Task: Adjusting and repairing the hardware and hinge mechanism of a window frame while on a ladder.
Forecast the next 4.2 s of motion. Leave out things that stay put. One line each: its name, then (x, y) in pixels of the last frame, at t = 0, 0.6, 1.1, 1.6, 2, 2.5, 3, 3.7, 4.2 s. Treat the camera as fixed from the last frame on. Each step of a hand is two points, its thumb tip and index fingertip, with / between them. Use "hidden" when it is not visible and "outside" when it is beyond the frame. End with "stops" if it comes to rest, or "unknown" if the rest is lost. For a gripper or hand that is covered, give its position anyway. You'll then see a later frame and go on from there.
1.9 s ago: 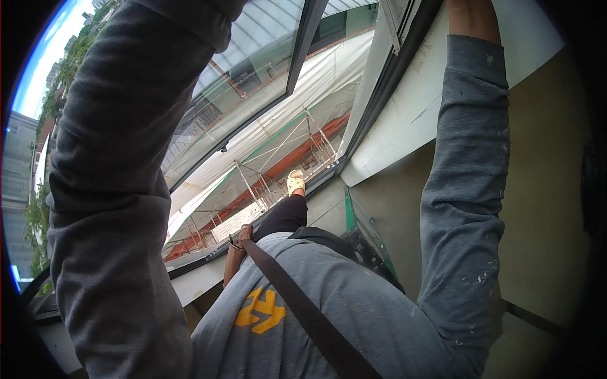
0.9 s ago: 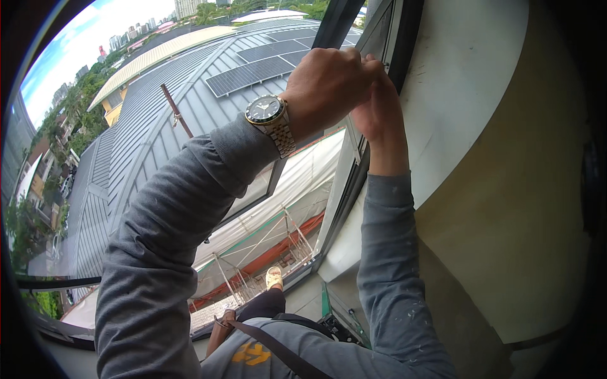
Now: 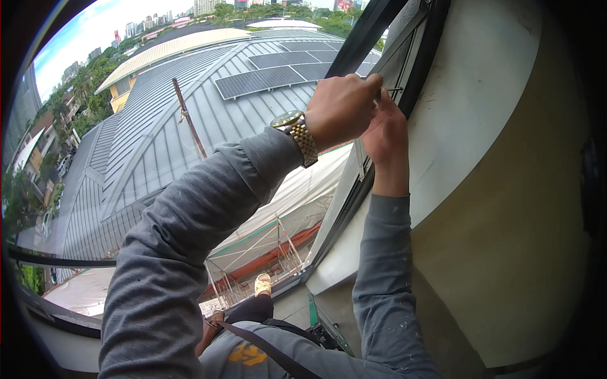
green and black screwdriver: (381, 92) (390, 91) (386, 94) (379, 95) (385, 92) (385, 89) (219, 279) (141, 343) (126, 337)
left hand: (373, 106)/(371, 96) (370, 103)/(374, 97) (379, 99)/(377, 99) (382, 92)/(380, 99) (386, 96)/(379, 97) (378, 93)/(374, 88) (220, 280)/(222, 280) (143, 343)/(144, 339) (127, 338)/(127, 334)
right hand: (387, 90)/(372, 85) (390, 90)/(372, 80) (390, 93)/(371, 83) (391, 93)/(370, 81) (385, 93)/(372, 78) (394, 107)/(375, 92) (314, 328)/(318, 326) (328, 317)/(328, 316) (333, 318)/(333, 317)

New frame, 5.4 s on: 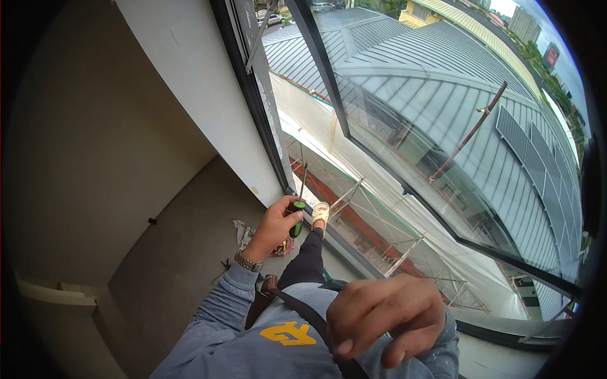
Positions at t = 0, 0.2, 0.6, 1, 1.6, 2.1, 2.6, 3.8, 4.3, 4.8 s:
green and black screwdriver: (299, 204) (268, 198) (318, 229) (357, 276) (355, 277) (333, 266) (331, 249) (278, 71) outside outside
small metal screw: hidden hidden (362, 182) (365, 201) (368, 225) (317, 219) (306, 201) (255, 58) outside outside
left hand: (302, 214)/(305, 204) (273, 206)/(276, 197) (319, 240)/(323, 224) (350, 275)/(353, 254) (362, 213)/(365, 220) (312, 216)/(319, 211) (298, 198)/(307, 193) (251, 57)/(258, 54) outside outside
right hand: (385, 337)/(347, 330) (409, 361)/outside (369, 181)/(366, 182) (388, 220)/(373, 217) (375, 221)/(365, 232) (328, 285)/(327, 265) (332, 263)/(332, 250) (284, 80)/(287, 75) outside outside

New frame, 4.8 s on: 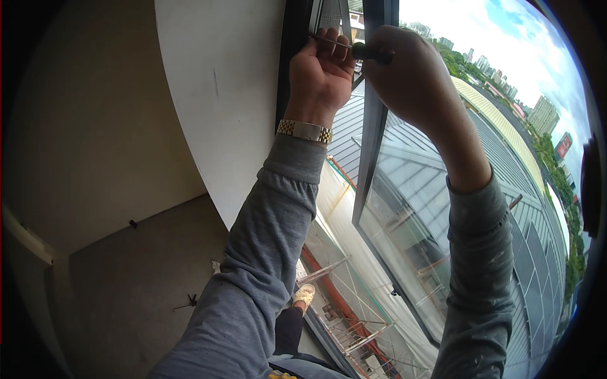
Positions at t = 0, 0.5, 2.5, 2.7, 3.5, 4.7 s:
green and black screwdriver: (358, 50) (362, 51) (396, 78) (379, 73) (343, 55) (354, 54)
left hand: (312, 39)/(324, 32) (329, 40)/(343, 36) (183, 27)/(171, 21) (206, 13)/(192, 7) outside unknown
right hand: (374, 59)/(370, 49) (371, 57)/(381, 56) (352, 61)/(361, 65) (370, 78)/(383, 74) (356, 67)/(368, 66) (359, 69)/(377, 64)

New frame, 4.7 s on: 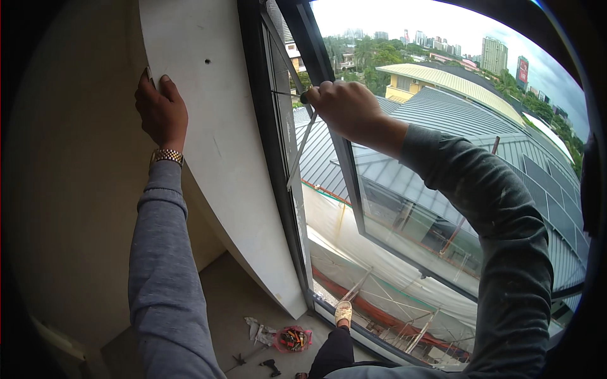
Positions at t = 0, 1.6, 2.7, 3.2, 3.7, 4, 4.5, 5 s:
right hand: (311, 107)/(322, 97) (311, 103)/(315, 105) (315, 100)/(319, 100) (300, 102)/(307, 114) (298, 108)/(300, 106) (291, 114)/(296, 112) (298, 111)/(301, 105) (316, 100)/(321, 98)

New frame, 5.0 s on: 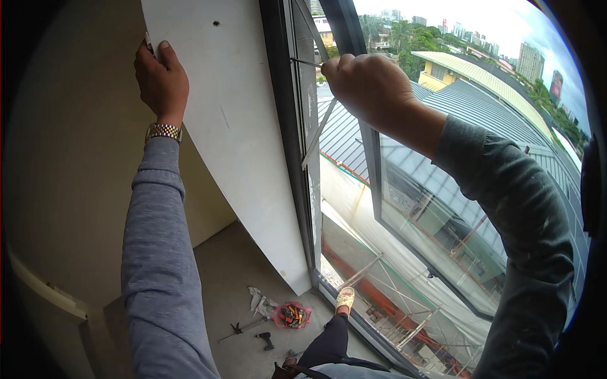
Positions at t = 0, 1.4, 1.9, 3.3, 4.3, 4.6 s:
green and black screwdriver: (322, 67) (329, 65) (323, 72) (319, 67) (313, 68) (308, 65)
left hand: (167, 43)/(145, 43) (173, 41)/(151, 42) (165, 40)/(146, 42) (379, 76)/(364, 74) (380, 76)/(365, 70) (379, 91)/(369, 77)
right hand: (346, 74)/(352, 73) (346, 74)/(352, 67) (323, 73)/(336, 92) (349, 55)/(349, 22) (356, 73)/(341, 37) (365, 79)/(357, 36)

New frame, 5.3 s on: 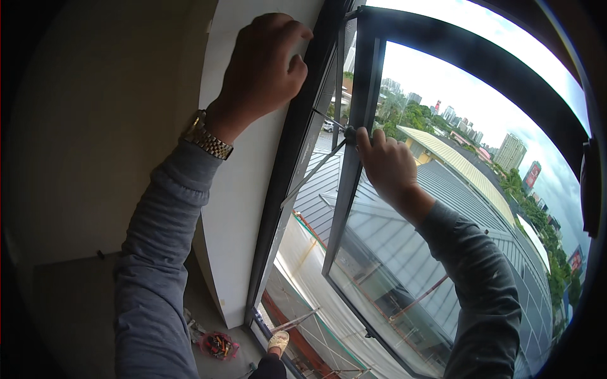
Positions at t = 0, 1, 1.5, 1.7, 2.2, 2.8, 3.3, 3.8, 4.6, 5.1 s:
green and black screwdriver: (349, 133) (339, 131) (342, 133) (341, 129) (320, 122) (366, 107) (322, 129) (336, 125) (336, 123) (343, 125)
left hand: (292, 58)/(305, 38) (226, 54)/(205, 28) (229, 54)/(209, 29) (221, 54)/(202, 32) (183, 331)/(190, 323) (143, 316)/(141, 315) (157, 281)/(154, 275) (224, 71)/(214, 38) (229, 75)/(219, 38) (234, 76)/(222, 40)
right hand: (368, 149)/(367, 131) (346, 142)/(356, 139) (352, 153)/(356, 141) (357, 140)/(359, 134) (332, 130)/(335, 125) (351, 122)/(355, 124) (346, 127)/(350, 134) (345, 133)/(353, 133) (344, 120)/(347, 134) (345, 126)/(348, 137)

